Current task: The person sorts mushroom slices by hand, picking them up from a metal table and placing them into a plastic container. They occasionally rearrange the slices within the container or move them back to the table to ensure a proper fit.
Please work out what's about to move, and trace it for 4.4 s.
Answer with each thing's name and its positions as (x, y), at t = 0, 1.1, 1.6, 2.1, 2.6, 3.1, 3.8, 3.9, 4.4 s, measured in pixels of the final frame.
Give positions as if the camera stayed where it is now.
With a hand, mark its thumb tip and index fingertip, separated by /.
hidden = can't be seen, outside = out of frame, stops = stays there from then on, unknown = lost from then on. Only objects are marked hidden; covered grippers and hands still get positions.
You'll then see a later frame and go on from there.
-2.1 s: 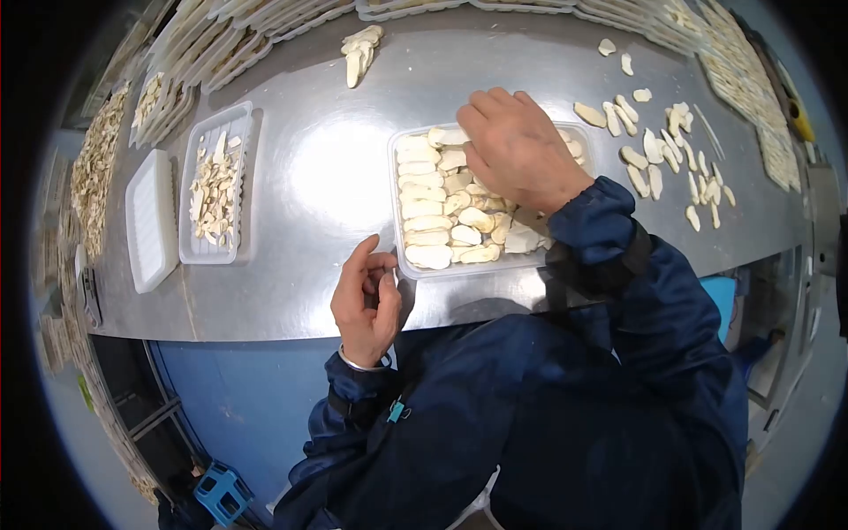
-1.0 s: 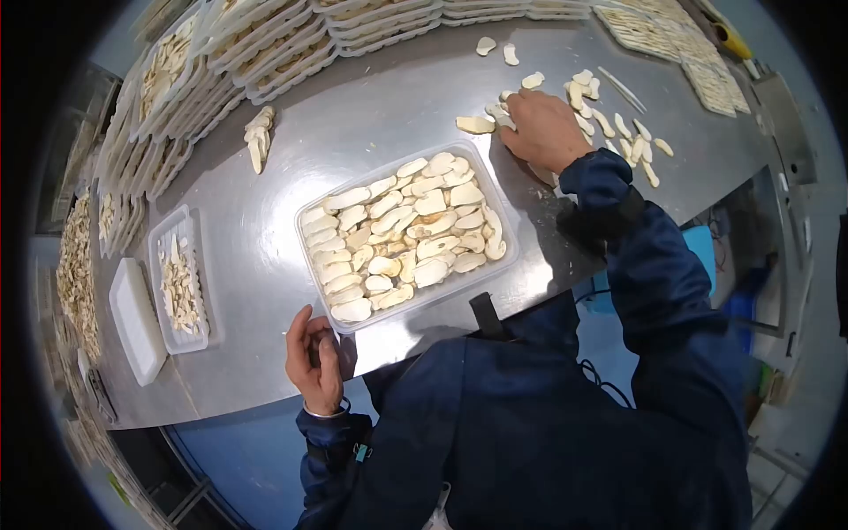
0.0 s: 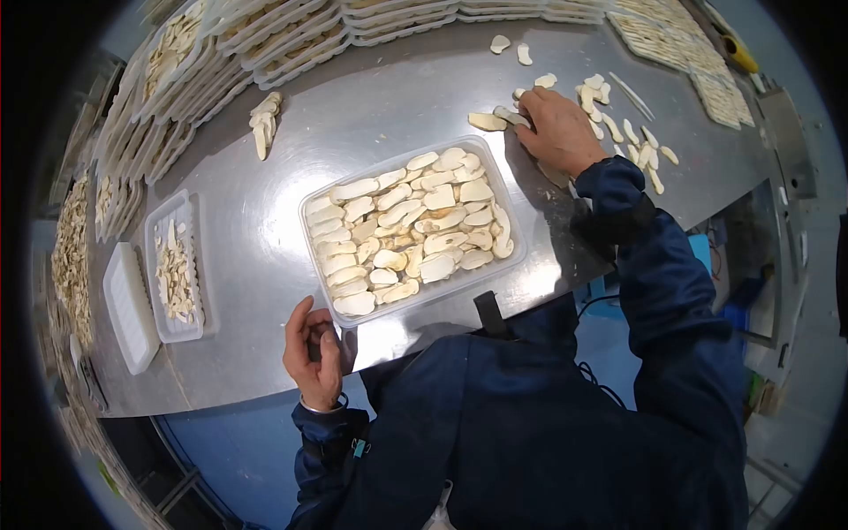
narrow oblong mushroom slice: (511, 117) (520, 121) (360, 198) stops
broad tan-backed mushroom slice: (486, 121) (486, 121) (486, 121) (486, 121) (486, 121) (504, 109) (514, 118) (509, 121) (510, 133)
right hand: (525, 125)/(528, 108) (521, 130)/(535, 118) (374, 207)/(367, 183) (366, 209)/(355, 186) (508, 102)/(511, 86) (514, 121)/(520, 118) (527, 122)/(532, 108) (523, 129)/(528, 113) (524, 138)/(526, 122)

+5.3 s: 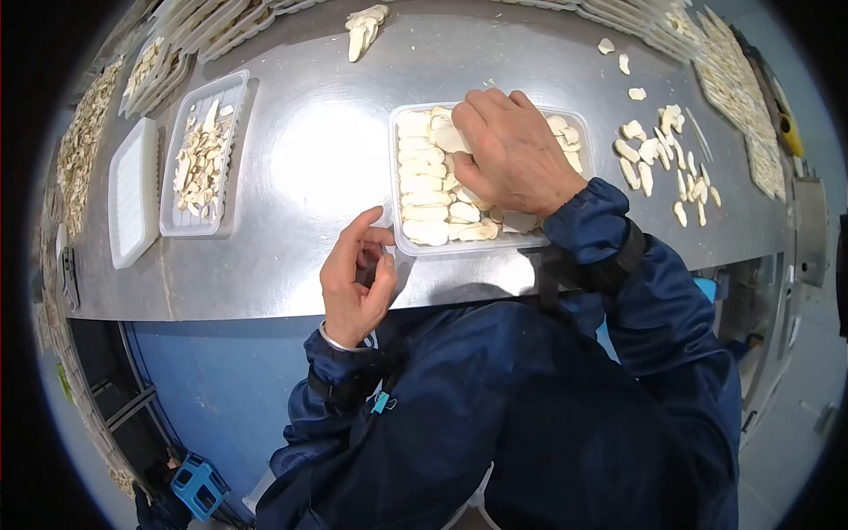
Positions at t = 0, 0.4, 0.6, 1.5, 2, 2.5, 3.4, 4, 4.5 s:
long greyish mushroom slice: hidden hidden hidden (669, 163) (620, 202) (614, 188) (456, 154) (449, 154) (449, 154)
right hand: (471, 154)/(473, 131) (513, 141)/(518, 118) (673, 123)/(676, 116) (685, 160)/(683, 157) (649, 208)/(650, 194) (624, 207)/(631, 192) (484, 161)/(483, 148) (714, 195)/(714, 193) (711, 214)/(713, 215)

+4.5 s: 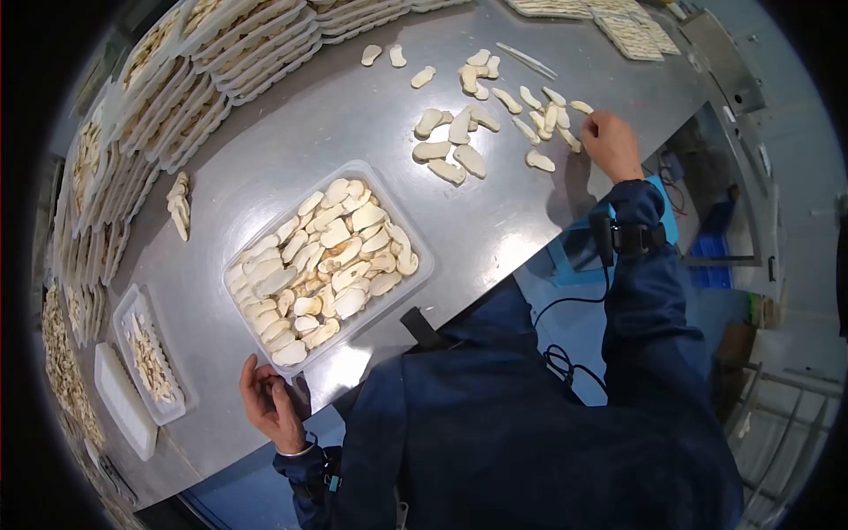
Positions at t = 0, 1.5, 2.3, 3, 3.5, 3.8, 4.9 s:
long cream mushroom slice: hidden (489, 194) (275, 295) (279, 288) stops
tapered cream mushroom slice: hidden hidden hidden hidden (549, 116) (551, 111) (497, 166)
right hand: (584, 132)/(588, 130) (507, 201)/(504, 189) (290, 295)/(284, 289) (297, 263)/(287, 257) (578, 128)/(585, 128) (546, 119)/(564, 124) (532, 165)/(531, 150)

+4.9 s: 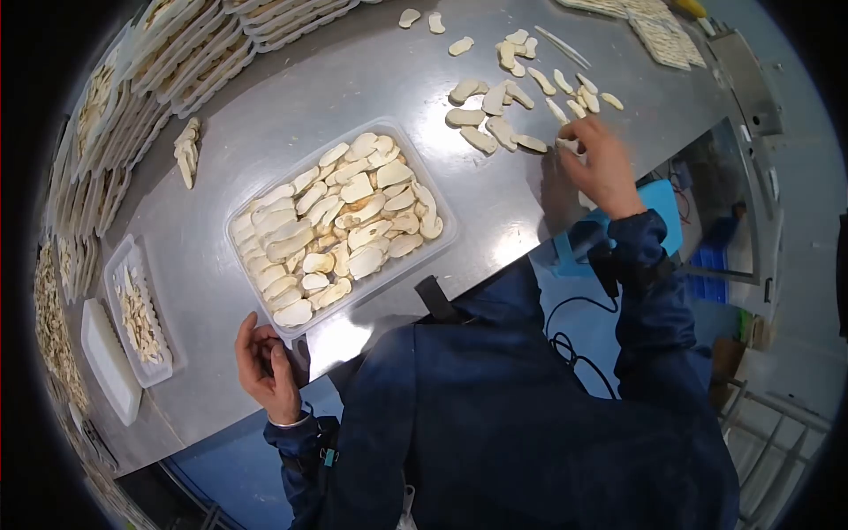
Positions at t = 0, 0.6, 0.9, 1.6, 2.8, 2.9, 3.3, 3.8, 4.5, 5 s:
tapered cream mushroom slice: (530, 143) (485, 143) (300, 260) (298, 253) stops
wide white mushroom slice: (494, 99) (494, 99) (494, 99) (494, 99) (497, 104) (498, 105) (502, 102) (325, 255) (302, 262) (301, 269)
right hand: (565, 147)/(566, 132) (487, 161)/(497, 141) (320, 262)/(313, 246) (309, 259)/(299, 244) (514, 104)/(504, 89) (513, 107)/(505, 91) (514, 103)/(512, 88) (341, 263)/(326, 242) (311, 278)/(294, 259) (550, 49)/(556, 44)

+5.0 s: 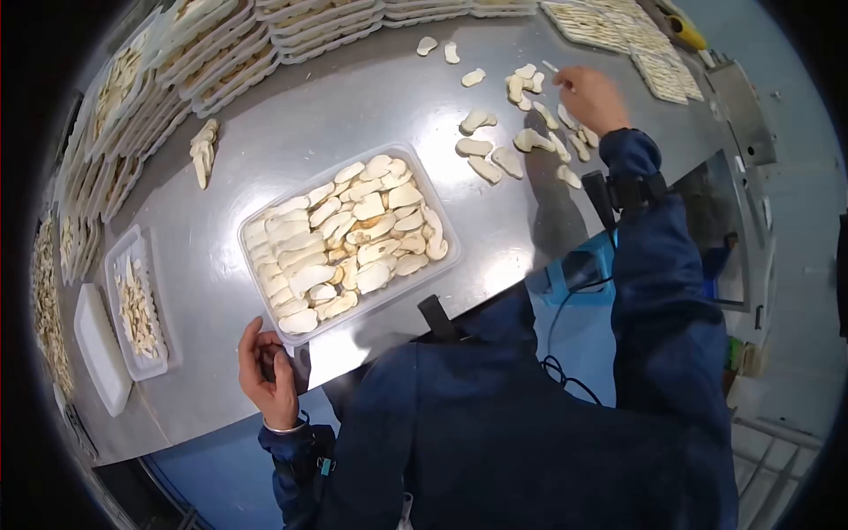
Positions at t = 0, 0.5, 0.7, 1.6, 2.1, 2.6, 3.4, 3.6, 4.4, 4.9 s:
yellowish mushroom slice: (514, 87) (503, 89) (505, 90) (533, 138) (525, 205) (524, 205) (313, 289) stops
right hand: (556, 86)/(562, 82) (515, 95)/(525, 92) (518, 95)/(525, 90) (547, 132)/(540, 127) (565, 178)/(560, 167) (536, 211)/(541, 201) (333, 293)/(328, 279) (334, 293)/(328, 278) (623, 140)/(624, 138) (589, 139)/(599, 136)

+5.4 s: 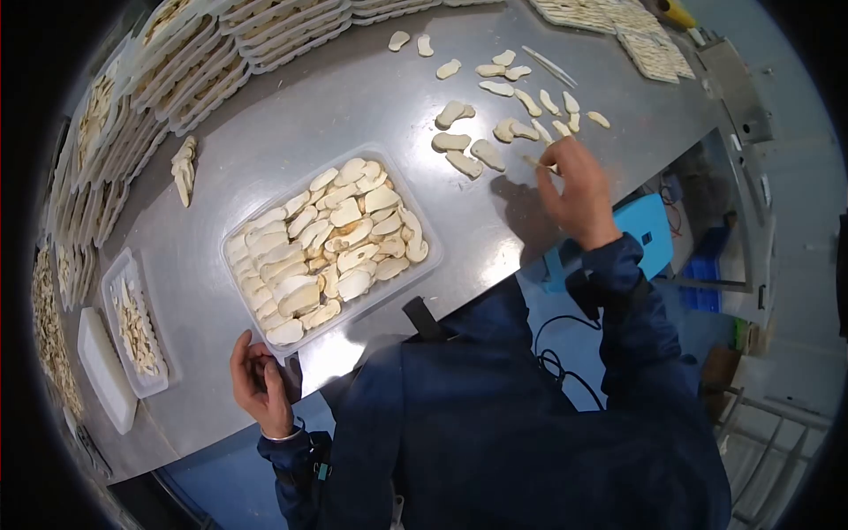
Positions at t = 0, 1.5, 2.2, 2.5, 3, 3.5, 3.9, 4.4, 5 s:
oval brown-edged mushroom slice: (538, 166) (489, 215) (309, 314) stops
rounded oblong mushroom slice: (450, 142) (450, 142) (450, 142) (450, 142) (450, 142) (450, 142) (450, 140) (446, 130) (304, 281)
right hand: (545, 167)/(552, 162) (501, 226)/(504, 208) (328, 323)/(313, 306) (327, 323)/(309, 303) (556, 132)/(557, 128) (503, 158)/(506, 143) (463, 147)/(463, 129) (446, 145)/(457, 128) (322, 289)/(304, 267)

